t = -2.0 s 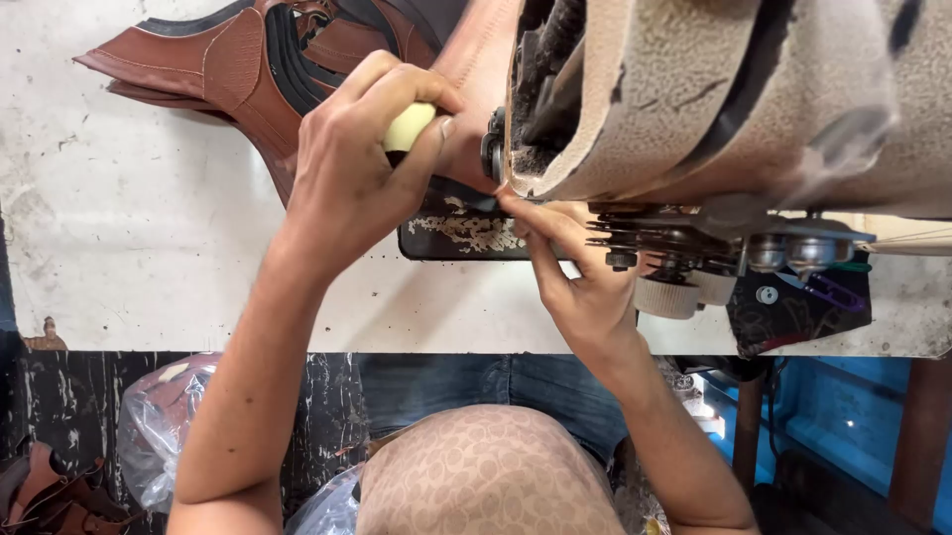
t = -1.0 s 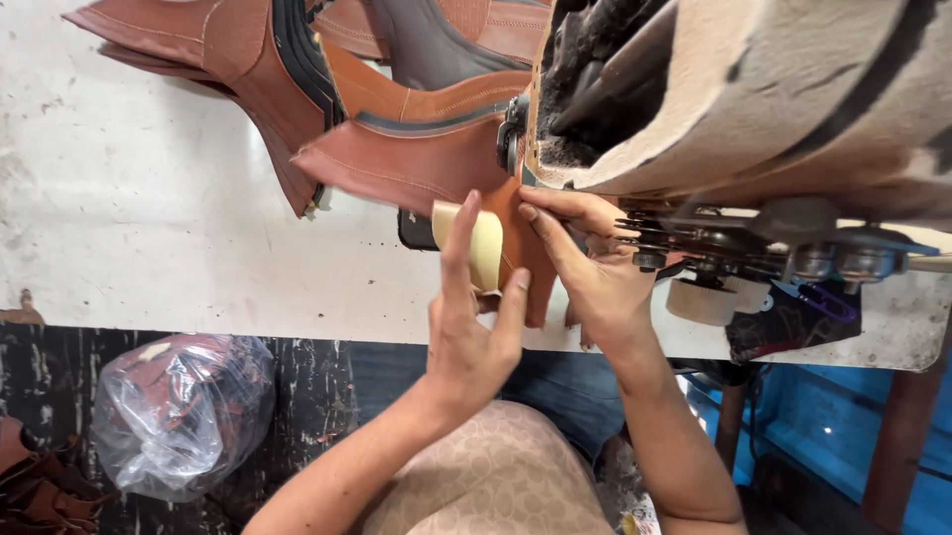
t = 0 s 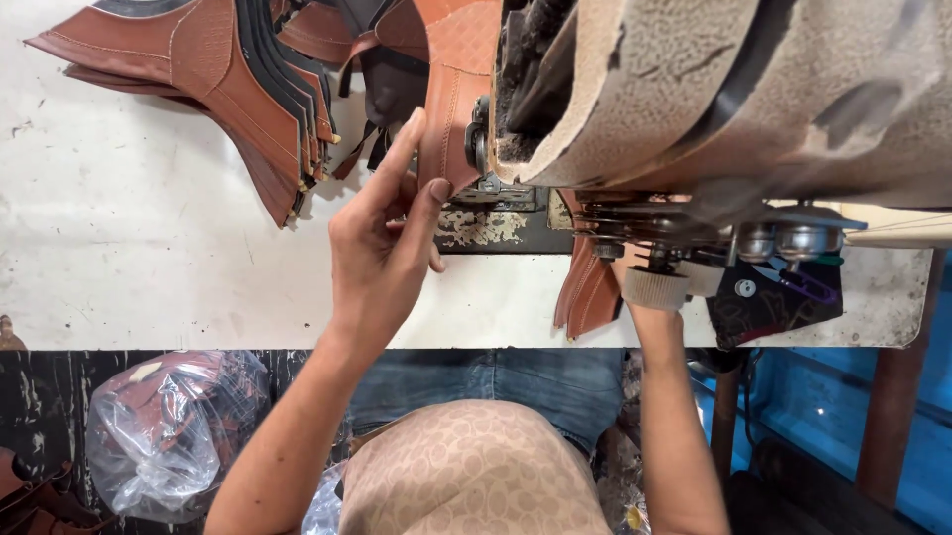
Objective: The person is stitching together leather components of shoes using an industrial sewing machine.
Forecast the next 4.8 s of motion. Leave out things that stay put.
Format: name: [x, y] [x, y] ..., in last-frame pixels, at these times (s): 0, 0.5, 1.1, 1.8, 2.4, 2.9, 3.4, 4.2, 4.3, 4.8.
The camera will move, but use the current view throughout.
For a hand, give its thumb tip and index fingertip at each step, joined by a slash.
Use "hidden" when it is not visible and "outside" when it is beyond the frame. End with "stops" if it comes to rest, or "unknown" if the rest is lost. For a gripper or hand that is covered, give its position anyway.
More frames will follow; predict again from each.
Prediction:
brown leather shoe upper: [591, 275] [488, 287] [459, 214] [468, 187] [474, 124] [402, 132] [395, 173] [453, 106] [462, 106] [459, 94]
brown leather shoe upper: hidden hidden hidden hidden hidden hidden hidden [576, 305] [576, 305] [587, 283]
left hand: [439, 193]/[417, 122] [464, 246]/[459, 198] [487, 239]/[460, 232] [430, 204]/[442, 173] [434, 126]/[448, 102] [404, 197]/[408, 186] [435, 244]/[433, 231] [451, 260]/[415, 186] [442, 248]/[416, 170] [442, 194]/[419, 111]
right hand: [673, 220]/[680, 222] [516, 235]/[526, 197] [503, 216]/[498, 193] [511, 216]/[500, 195] [511, 236]/[506, 209] [553, 239]/[536, 204] [493, 224]/[488, 197] [552, 208]/[547, 196] [578, 213]/[577, 195] [593, 220]/[605, 203]

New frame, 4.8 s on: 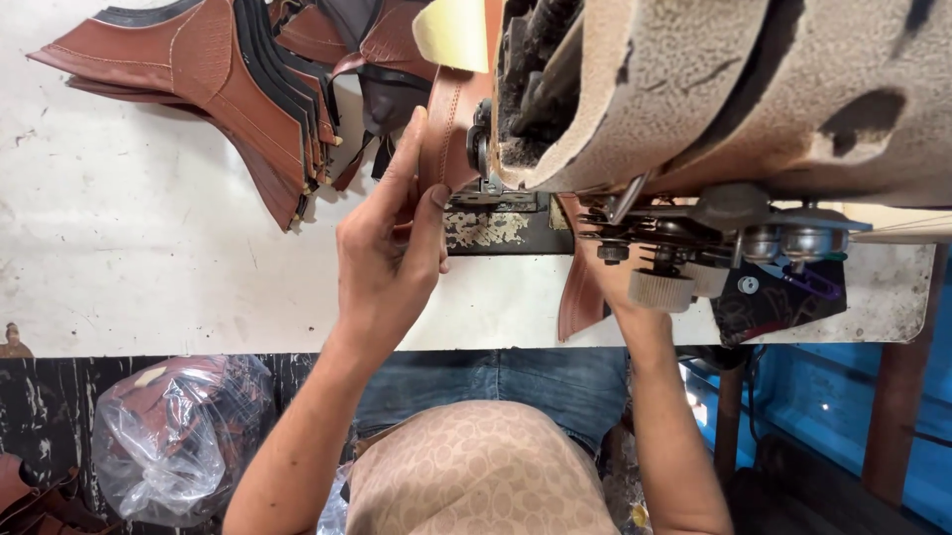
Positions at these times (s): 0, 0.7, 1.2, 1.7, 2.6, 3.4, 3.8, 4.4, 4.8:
brown leather shoe upper: [454, 97] [446, 90] [404, 49] [404, 49] [404, 49] hidden hidden hidden hidden
brown leather shoe upper: [583, 282] [561, 291] [473, 286] [469, 260] [473, 161] [413, 99] [404, 181] [423, 138] [446, 111]
left hand: [439, 195]/[416, 114] [437, 208]/[405, 131] [459, 267]/[435, 202] [452, 219]/[447, 180] [435, 175]/[446, 149] [411, 163]/[408, 154] [452, 244]/[444, 213] [453, 238]/[406, 175] [446, 243]/[409, 174]
right hand: [590, 220]/[602, 203] [575, 246]/[609, 215] [514, 241]/[522, 209] [498, 218]/[493, 195] [510, 213]/[501, 192] [558, 228]/[560, 199] [521, 217]/[522, 194] [504, 224]/[496, 201] [530, 214]/[526, 213]

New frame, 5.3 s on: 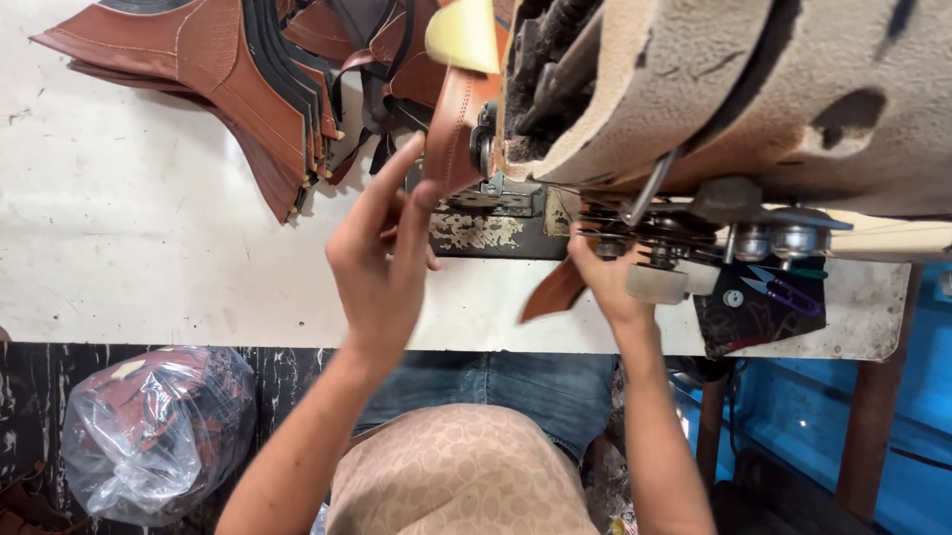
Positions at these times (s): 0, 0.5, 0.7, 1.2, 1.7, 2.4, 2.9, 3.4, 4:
brown leather shoe upper: [562, 282] [487, 286] [489, 271] [469, 211] [467, 177] [466, 112] [398, 149] [408, 170] [464, 93]
left hand: [439, 201]/[420, 145] [455, 234]/[446, 183] [458, 217]/[452, 158] [463, 264]/[442, 272] [436, 208]/[444, 175] [434, 108]/[445, 85] [430, 211]/[429, 193] [455, 234]/[439, 199] [452, 246]/[418, 173]
right hand: [570, 239]/[596, 214] [503, 231]/[509, 195] [504, 218]/[504, 190] [505, 215]/[503, 191] [510, 214]/[504, 194] [511, 225]/[506, 199] [558, 224]/[552, 196] [500, 221]/[496, 198] [505, 216]/[501, 193]

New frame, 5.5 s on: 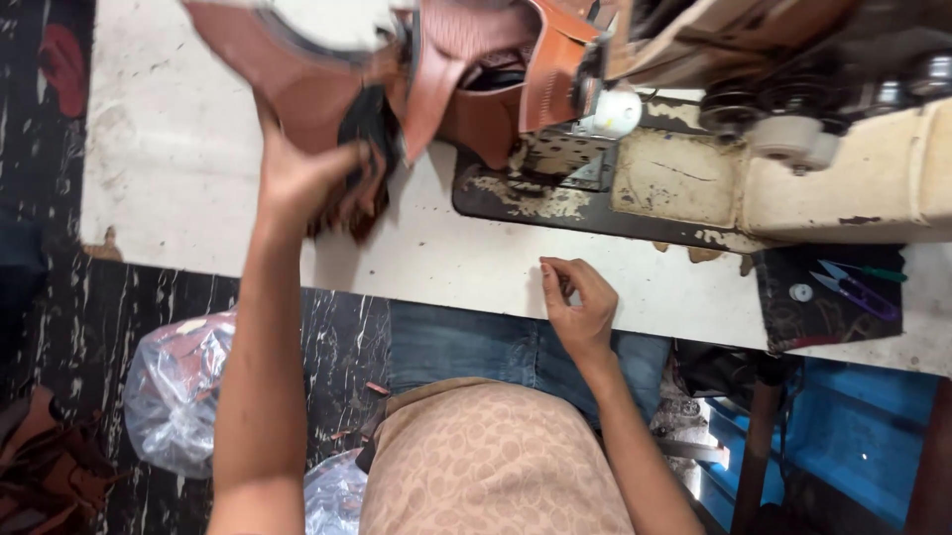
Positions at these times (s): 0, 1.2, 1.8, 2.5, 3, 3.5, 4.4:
stack of brown leather shoe uppers: [312, 97] [697, 229] [625, 142] stops
brown leather shoe upper: hidden hidden [540, 168] [546, 180] [523, 110] [544, 53] [485, 71]
left hand: [360, 149]/[271, 66] [668, 262]/[644, 192] [531, 198]/[501, 134] [533, 155]/[524, 151] [495, 165]/[499, 136] [512, 57]/[524, 36] [519, 152]/[522, 132]
right hand: [546, 266]/[545, 261] [657, 194]/[729, 171] [555, 229]/[600, 174] [561, 143]/[557, 122] [563, 145]/[558, 127] [567, 135]/[553, 120] [626, 164]/[640, 142]

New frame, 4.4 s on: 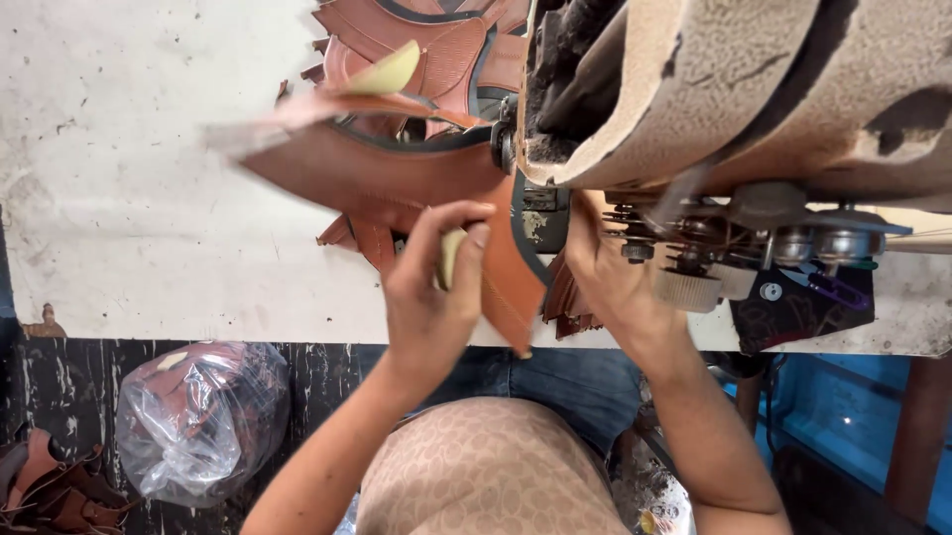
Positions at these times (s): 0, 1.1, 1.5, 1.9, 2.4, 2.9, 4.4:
brown leather shoe upper: [424, 171] [495, 98] [483, 90] [479, 77] [479, 77] [479, 77] hidden
brown leather shoe upper: hidden hidden hidden [495, 288] [515, 273] [500, 199] [412, 116]
left hand: [476, 227]/[478, 204] [479, 236]/[447, 166] [462, 195]/[442, 121] [491, 275]/[447, 216] [493, 214]/[480, 150] [475, 276]/[477, 250] [427, 178]/[427, 167]
right hand: [593, 211]/[605, 187] [585, 222]/[585, 200] [646, 248]/[685, 209] [540, 268]/[556, 217] [533, 211]/[531, 180] [542, 210]/[538, 185] [593, 215]/[599, 175]

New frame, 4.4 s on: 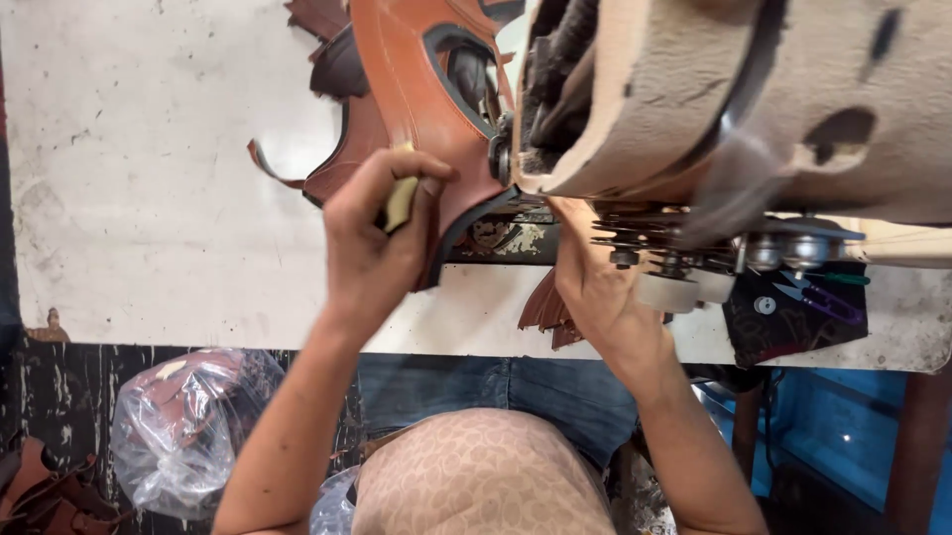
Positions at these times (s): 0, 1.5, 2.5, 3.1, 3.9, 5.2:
brown leather shoe upper: [431, 119] [501, 112] [477, 110] [477, 110] [477, 110] hidden
brown leather shoe upper: hidden hidden [510, 280] [517, 274] [497, 181] [435, 170]
left hand: [440, 181]/[441, 170] [494, 249]/[464, 181] [514, 279]/[473, 217] [501, 213]/[489, 158] [458, 197]/[471, 169] [447, 224]/[451, 216]
right hand: [595, 225]/[603, 187] [548, 218]/[543, 193] [549, 288]/[565, 242] [536, 221]/[532, 195] [543, 216]/[535, 195] [550, 225]/[547, 200]

